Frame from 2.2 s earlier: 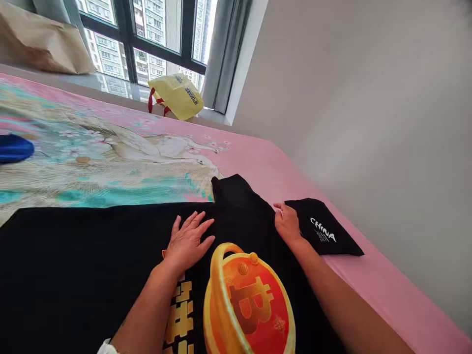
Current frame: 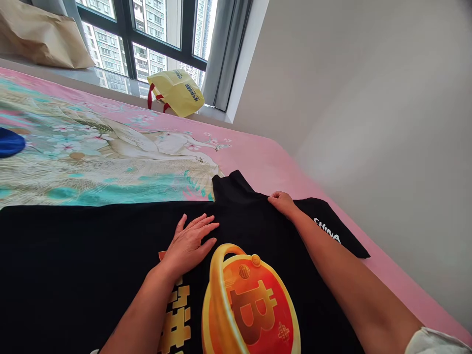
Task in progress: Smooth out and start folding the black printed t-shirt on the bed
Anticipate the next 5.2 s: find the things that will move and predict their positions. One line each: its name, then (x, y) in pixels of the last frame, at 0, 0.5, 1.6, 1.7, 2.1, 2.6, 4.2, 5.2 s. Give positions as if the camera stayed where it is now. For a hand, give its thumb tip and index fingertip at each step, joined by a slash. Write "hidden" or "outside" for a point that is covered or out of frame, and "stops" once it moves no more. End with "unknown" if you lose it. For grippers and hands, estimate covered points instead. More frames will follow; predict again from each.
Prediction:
black t-shirt with orange print: (195, 282) (198, 285) (191, 286) (191, 286) (191, 286) (191, 286) (191, 286) (197, 301)
right hand: (270, 201)/(270, 202) (258, 200)/(259, 198) (260, 217)/(263, 204) (259, 220)/(262, 204) (265, 236)/(270, 219) (311, 283)/(313, 261) outside unknown

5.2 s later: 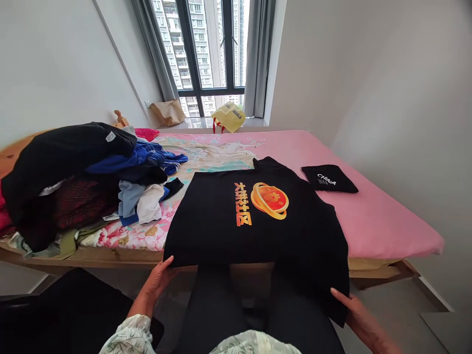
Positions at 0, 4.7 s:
black t-shirt with orange print: (251, 214) (242, 199)
right hand: (333, 288)/(326, 286) (337, 216)/(332, 208)

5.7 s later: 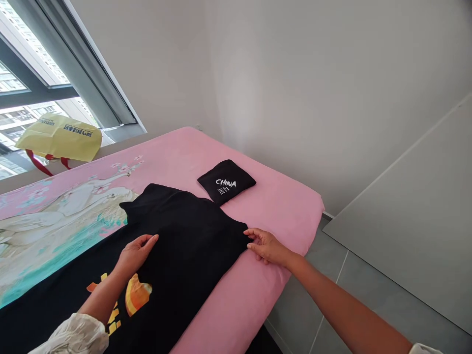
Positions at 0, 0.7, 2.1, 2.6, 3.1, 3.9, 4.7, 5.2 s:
black t-shirt with orange print: (136, 280) (132, 285) (118, 313) (123, 310) (108, 321) (113, 319) (114, 317) (123, 300)
left hand: (159, 236)/(155, 242) (172, 236)/(165, 230) outside outside unknown
right hand: (249, 245)/(245, 234) (245, 244)/(246, 243) (247, 248)/(250, 249) (246, 249)/(251, 252) (247, 245)/(250, 247) (252, 258)/(247, 243) (265, 263)/(252, 245) (260, 262)/(250, 244)

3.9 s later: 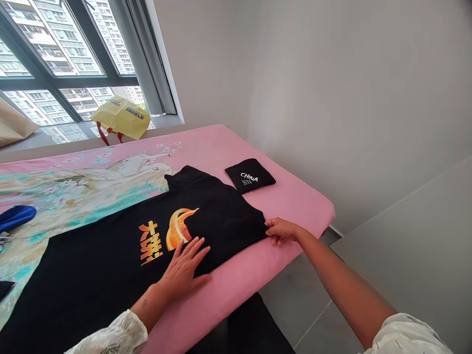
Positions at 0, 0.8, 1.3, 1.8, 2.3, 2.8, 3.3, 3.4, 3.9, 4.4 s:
black t-shirt with orange print: (161, 246) (163, 243) (167, 235) (167, 236) (164, 240) (164, 240) (169, 233) stops
left hand: (206, 270)/(207, 243) (239, 248)/(243, 233) (210, 215)/(201, 204) (204, 208)/(200, 203) (239, 243)/(247, 233) (245, 237)/(246, 225) (223, 206)/(231, 204) (225, 202)/(227, 205) (216, 197)/(210, 201) (208, 190)/(204, 199)
right hand: (264, 234)/(261, 225) (275, 239)/(265, 225) (271, 236)/(264, 224) (267, 226)/(265, 223) (276, 229)/(270, 224) (273, 226)/(270, 227) (268, 229)/(266, 232) (269, 230)/(266, 234) (268, 232)/(266, 236) (268, 232)/(268, 238)

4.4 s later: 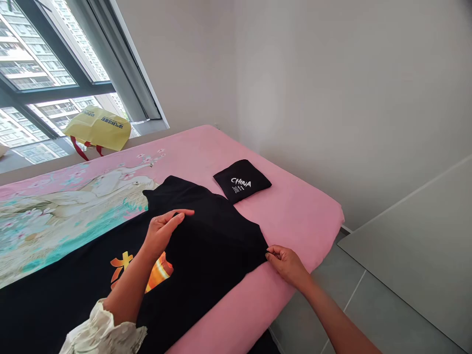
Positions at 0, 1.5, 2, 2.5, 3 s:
black t-shirt with orange print: (149, 268) (144, 288) stops
left hand: (185, 213)/(183, 224) (158, 320)/(149, 291) outside outside outside
right hand: (267, 253)/(268, 260) (228, 264)/(236, 238) (230, 293)/(233, 259) (234, 317)/(231, 287) (264, 285)/(240, 272)

